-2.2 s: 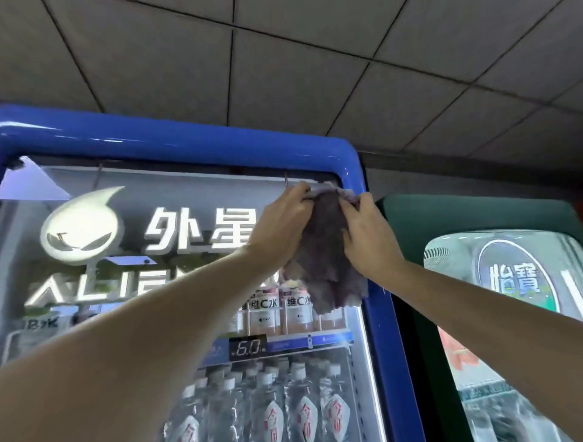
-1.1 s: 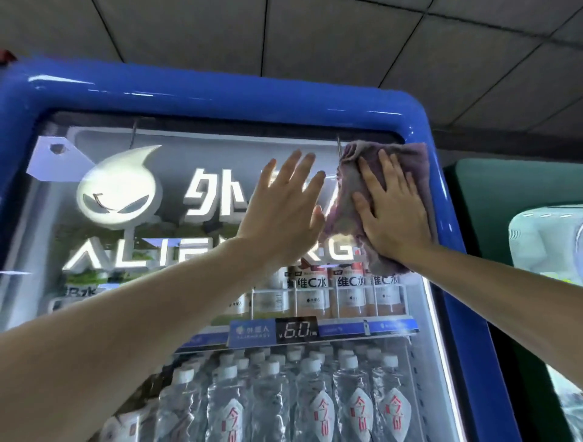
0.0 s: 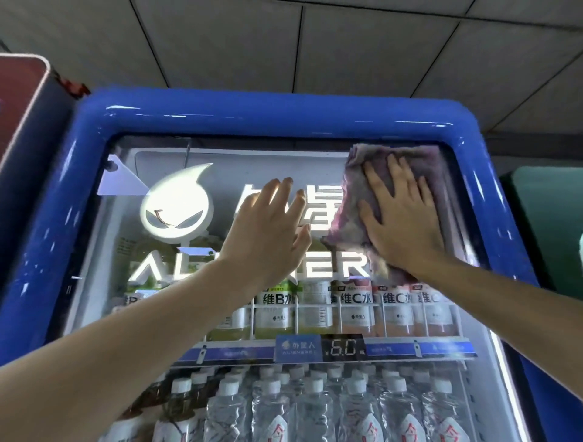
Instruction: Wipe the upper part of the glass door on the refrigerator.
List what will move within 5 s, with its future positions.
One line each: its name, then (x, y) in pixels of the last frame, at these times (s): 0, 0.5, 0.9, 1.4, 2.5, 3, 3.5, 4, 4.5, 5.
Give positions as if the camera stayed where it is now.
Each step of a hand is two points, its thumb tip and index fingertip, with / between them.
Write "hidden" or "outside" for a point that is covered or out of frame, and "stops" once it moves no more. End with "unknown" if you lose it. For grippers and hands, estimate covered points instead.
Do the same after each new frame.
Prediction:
purple cleaning rag: (392, 210) (373, 200) (365, 228) (343, 258) (287, 190) (278, 216) (243, 224) (221, 226) (205, 194) (176, 179)
left hand: (308, 221)/(299, 185) (307, 223)/(300, 184) (270, 210)/(264, 173) (221, 210)/(213, 185) (214, 223)/(214, 182) (212, 221)/(215, 182) (147, 226)/(149, 185) (106, 237)/(115, 199) (56, 245)/(67, 193) (54, 248)/(58, 194)
right hand: (365, 200)/(373, 163) (344, 192)/(350, 156) (335, 222)/(338, 185) (313, 258)/(312, 214) (259, 186)/(265, 150) (246, 217)/(257, 177) (209, 227)/(218, 183) (185, 225)/(200, 181) (170, 192)/(184, 152) (140, 179)/(158, 142)

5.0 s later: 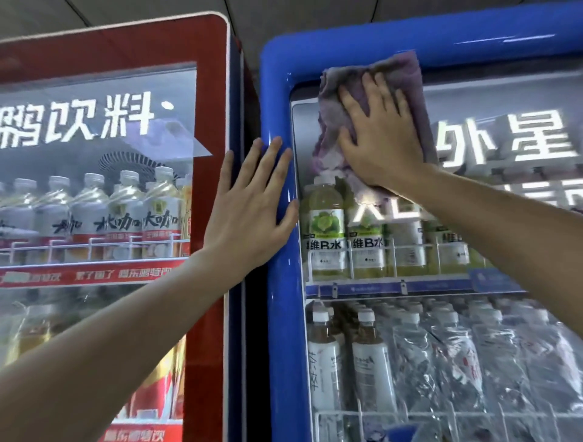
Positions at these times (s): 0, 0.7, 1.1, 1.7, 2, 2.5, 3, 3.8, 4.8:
purple cleaning rag: (373, 123) (335, 123) (339, 170) (342, 208) (342, 206) (353, 256) (360, 196) (418, 208) (483, 240)
left hand: (294, 196)/(282, 147) (281, 194)/(271, 149) (266, 191)/(258, 136) (323, 205)/(320, 166) (358, 199)/(338, 156) (384, 252)/(368, 199) (395, 191)/(378, 143) (456, 209)/(445, 156) (518, 251)/(513, 191)
right hand: (344, 126)/(347, 87) (303, 128)/(305, 86) (305, 178)/(307, 135) (364, 220)/(350, 181) (428, 250)/(407, 208) (516, 278)/(505, 228) (549, 256)/(536, 212) (551, 267)/(537, 222) outside

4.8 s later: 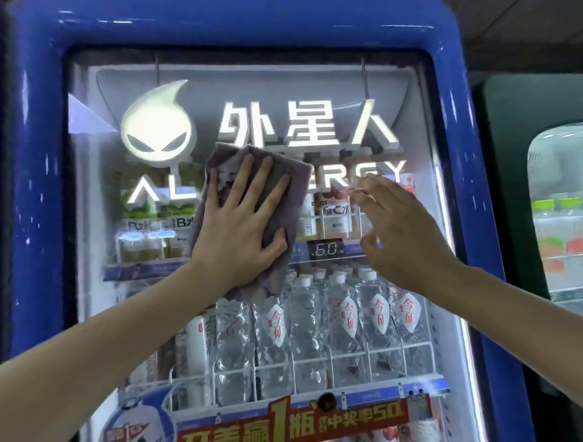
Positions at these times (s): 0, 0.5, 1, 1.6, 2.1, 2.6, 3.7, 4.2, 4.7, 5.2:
purple cleaning rag: (252, 219) (270, 184) (302, 154) (327, 191) (363, 221) (379, 177) (423, 235) (425, 236) (413, 192) (399, 271)
left hand: (281, 228)/(280, 173) (302, 189)/(292, 138) (335, 157)/(325, 109) (359, 194)/(354, 143) (397, 227)/(389, 178) (413, 183)/(401, 138) (455, 236)/(446, 188) (415, 265)/(398, 220) (329, 278)/(319, 227) (309, 291)/(300, 248)
right hand: (370, 232)/(356, 193) (394, 229)/(381, 194) (396, 229)/(382, 191) (463, 220)/(465, 176) (474, 222)/(476, 179) (474, 223)/(474, 181) (487, 223)/(477, 184) (439, 236)/(425, 206) (391, 187)/(388, 152) (366, 270)/(366, 227)

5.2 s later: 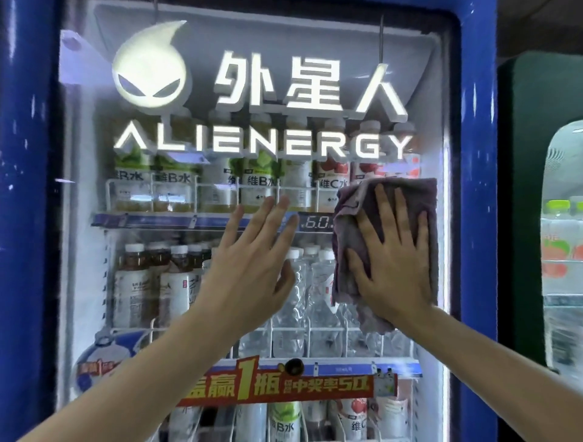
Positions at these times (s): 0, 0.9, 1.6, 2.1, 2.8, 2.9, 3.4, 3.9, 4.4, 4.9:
purple cleaning rag: (385, 251) (351, 224) (304, 231) (270, 229) (245, 217) (240, 226) (215, 197) (197, 160) (169, 199) (128, 238)
left hand: (288, 258)/(287, 215) (230, 267)/(230, 216) (169, 261)/(164, 212) (166, 262)/(166, 214) (47, 256)/(52, 200) (39, 260)/(44, 204) (40, 264)/(42, 205) (38, 264)/(40, 207) (34, 266)/(39, 211) (23, 276)/(24, 218)
right hand: (352, 246)/(359, 203) (318, 227)/(319, 181) (269, 237)/(269, 189) (231, 234)/(241, 187) (208, 214)/(220, 169) (205, 229)/(216, 182) (179, 197)/(192, 151) (157, 159)/(168, 114) (130, 203)/(132, 155) (96, 239)/(92, 189)

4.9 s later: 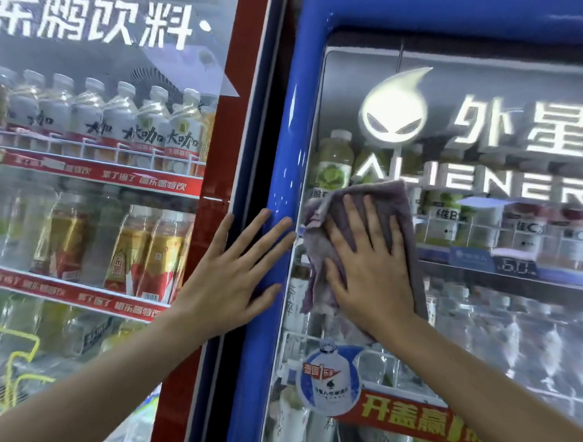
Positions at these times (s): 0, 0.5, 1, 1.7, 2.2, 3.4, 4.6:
purple cleaning rag: (363, 258) (353, 176) (340, 243) (340, 242) (331, 317) (425, 280) (518, 236)
left hand: (276, 277)/(286, 229) (263, 270)/(261, 220) (264, 277)/(269, 227) (375, 246)/(367, 199) (363, 323)/(363, 272) (458, 290)/(460, 241) (559, 254)/(561, 204)
right hand: (332, 254)/(335, 210) (318, 179)/(323, 139) (302, 245)/(312, 198) (453, 310)/(446, 262) (509, 348)/(501, 298) (539, 369)/(525, 311) outside

